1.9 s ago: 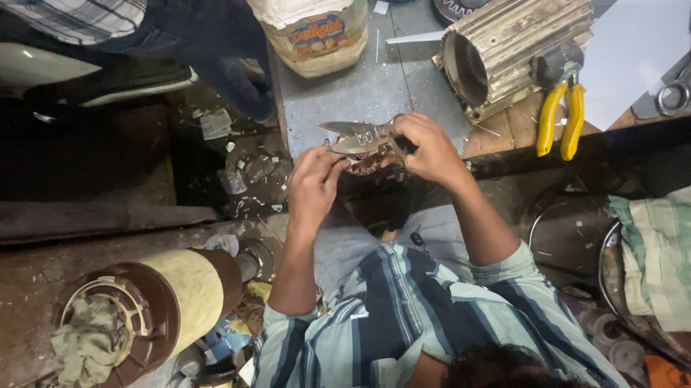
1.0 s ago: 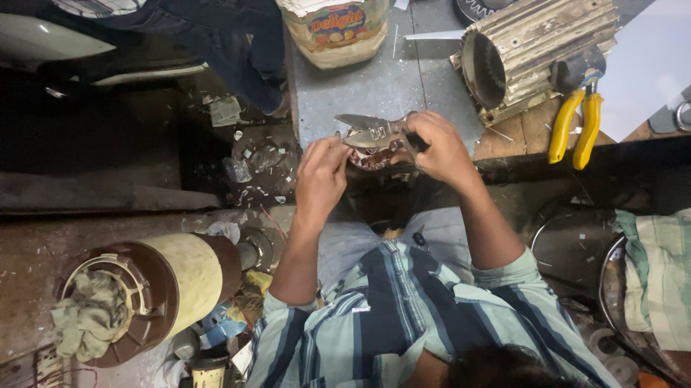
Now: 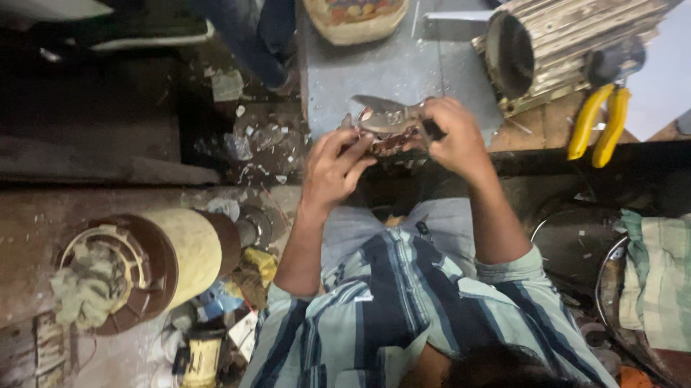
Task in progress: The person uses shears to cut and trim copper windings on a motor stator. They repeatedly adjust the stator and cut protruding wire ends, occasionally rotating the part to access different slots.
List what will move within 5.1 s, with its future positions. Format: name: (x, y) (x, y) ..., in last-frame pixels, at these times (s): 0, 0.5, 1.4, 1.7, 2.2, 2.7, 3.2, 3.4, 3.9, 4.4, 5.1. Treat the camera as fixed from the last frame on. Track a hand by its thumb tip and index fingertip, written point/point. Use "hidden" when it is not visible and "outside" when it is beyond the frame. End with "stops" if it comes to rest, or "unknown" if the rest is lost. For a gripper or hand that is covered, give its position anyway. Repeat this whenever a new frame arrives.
copper-wound motor stator: (388, 131) (366, 133) (369, 134) (376, 133) (386, 135) stops
left hand: (371, 162)/(369, 137) (344, 150)/(338, 144) (348, 141)/(347, 134) (321, 128)/(318, 122) (356, 132)/(352, 126) (310, 114)/(301, 103) (358, 136)/(353, 128) (352, 132)/(352, 123) (352, 136)/(359, 126) (356, 136)/(362, 123) (356, 137)/(369, 125)
right hand: (409, 142)/(422, 118) (393, 151)/(415, 127) (393, 149)/(419, 128) (398, 151)/(416, 127) (407, 148)/(422, 120) (406, 149)/(427, 123) (406, 152)/(427, 120) (406, 150)/(427, 121) (409, 149)/(428, 126) stops

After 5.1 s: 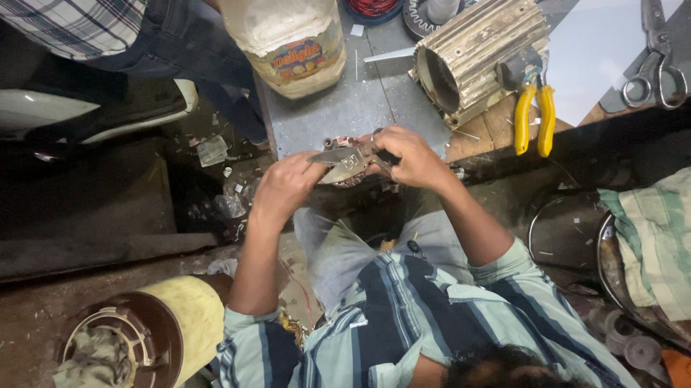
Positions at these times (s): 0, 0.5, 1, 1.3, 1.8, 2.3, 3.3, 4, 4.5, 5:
left hand: (314, 173)/(323, 161) (314, 149)/(312, 141) (268, 150)/(264, 149) (340, 189)/(312, 137) (355, 190)/(308, 147) (355, 181)/(310, 145) (326, 178)/(321, 172) (322, 178)/(320, 170) (310, 170)/(302, 165) (307, 168)/(299, 162)
right hand: (368, 172)/(375, 152) (368, 172)/(372, 151) (370, 171)/(379, 152) (371, 169)/(377, 148) (365, 175)/(374, 149) (361, 175)/(362, 143) (363, 178)/(366, 152) stops

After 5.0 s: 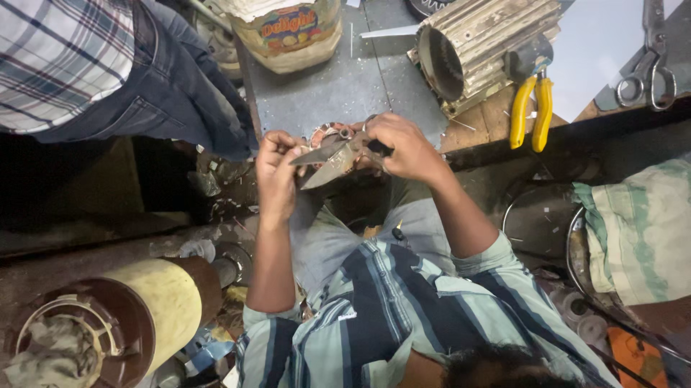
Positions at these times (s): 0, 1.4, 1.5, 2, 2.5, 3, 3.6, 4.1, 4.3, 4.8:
large metal shears: (352, 149) (373, 134) (371, 134) (363, 133) (363, 127) (357, 129) (358, 131) (358, 130) (353, 135) (355, 139)
copper-wound motor stator: (336, 150) (346, 158) (345, 158) (341, 138) (332, 137) (327, 138) (331, 141) (337, 132) stops
left hand: (300, 148)/(292, 141) (337, 150)/(342, 132) (330, 144)/(332, 129) (332, 123)/(324, 107) (313, 154)/(300, 142) (322, 165)/(314, 155) (294, 149)/(287, 138) (328, 160)/(322, 147) (322, 149)/(313, 139) (314, 157)/(316, 144)
right hand: (361, 161)/(368, 138) (370, 149)/(381, 136) (369, 148)/(380, 134) (360, 154)/(372, 132) (357, 141)/(368, 130) (350, 148)/(373, 132) (354, 151)/(369, 133) (359, 144)/(370, 125) (361, 148)/(373, 126) (363, 150)/(371, 133)

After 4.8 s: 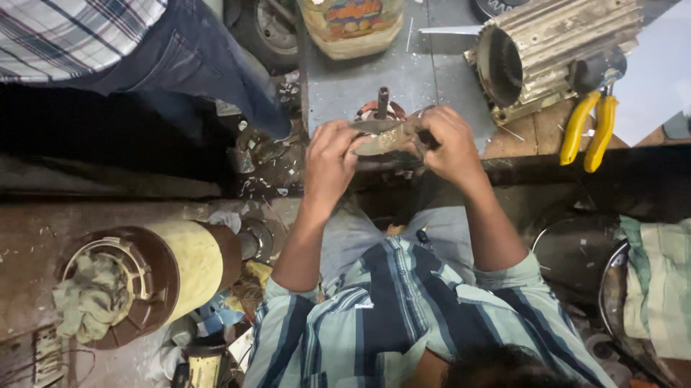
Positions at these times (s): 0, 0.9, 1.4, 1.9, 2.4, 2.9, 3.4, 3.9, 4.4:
copper-wound motor stator: (380, 127) (384, 129) (385, 129) (383, 126) (380, 128) (380, 127) (370, 124) (365, 124) (380, 122)
left hand: (356, 145)/(361, 132) (366, 154)/(360, 143) (367, 149)/(358, 144) (363, 150)/(363, 140) (358, 142)/(355, 135) (356, 148)/(355, 143) (345, 148)/(328, 118) (347, 145)/(342, 140) (365, 148)/(357, 137)

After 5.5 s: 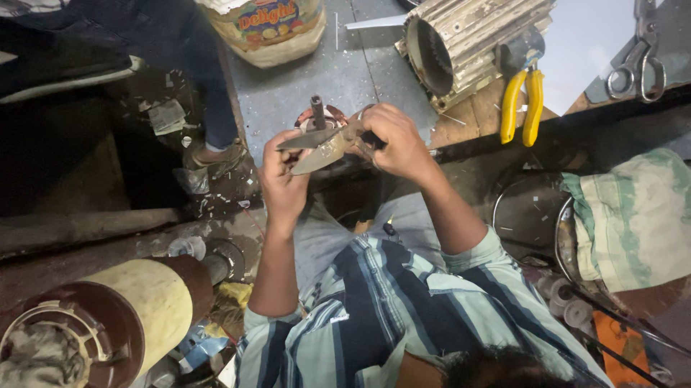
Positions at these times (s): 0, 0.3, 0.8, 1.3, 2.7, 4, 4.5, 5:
large metal shears: (340, 140) (340, 140) (343, 138) (340, 139) (339, 128) (334, 123) stops
copper-wound motor stator: (321, 130) (320, 131) (321, 128) (320, 132) (307, 129) (306, 122) (305, 125) (304, 128)
white binding thread: hidden hidden (310, 195) (314, 176) (296, 164) (299, 162) (295, 166) (284, 150)
left hand: (310, 153)/(297, 135) (311, 163)/(310, 147) (268, 258)/(285, 252) (302, 156)/(309, 140) (291, 147)/(286, 120) (284, 137)/(274, 131) (289, 151)/(271, 132) (289, 160)/(267, 140)

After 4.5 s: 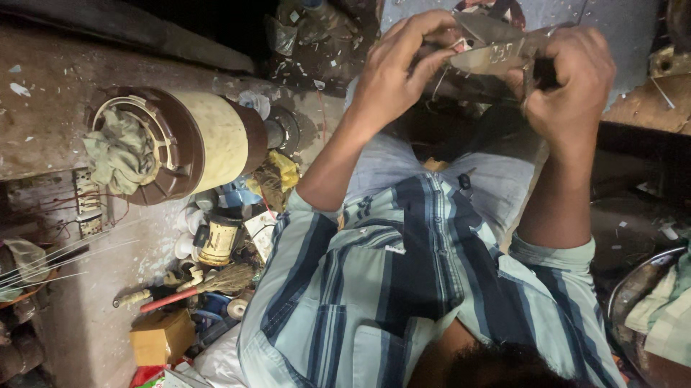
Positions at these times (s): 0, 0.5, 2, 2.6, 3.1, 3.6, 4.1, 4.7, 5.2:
large metal shears: (515, 48) (511, 49) (504, 46) (500, 47) (504, 44) (502, 46) (495, 46) (509, 41) (511, 38)
copper-wound motor stator: (484, 34) (479, 38) (466, 47) (463, 46) (465, 44) (462, 45) (458, 42) (462, 44) (453, 49)
white binding thread: (441, 80) (444, 53) (357, 32) (373, 46) (386, 57) (387, 58) hidden hidden hidden
left hand: (443, 57)/(443, 23) (438, 69)/(435, 30) outside (431, 77)/(426, 71) (425, 88)/(429, 78) (425, 84)/(415, 70) (427, 78)/(414, 60) (420, 72)/(408, 52) (420, 75)/(410, 55)

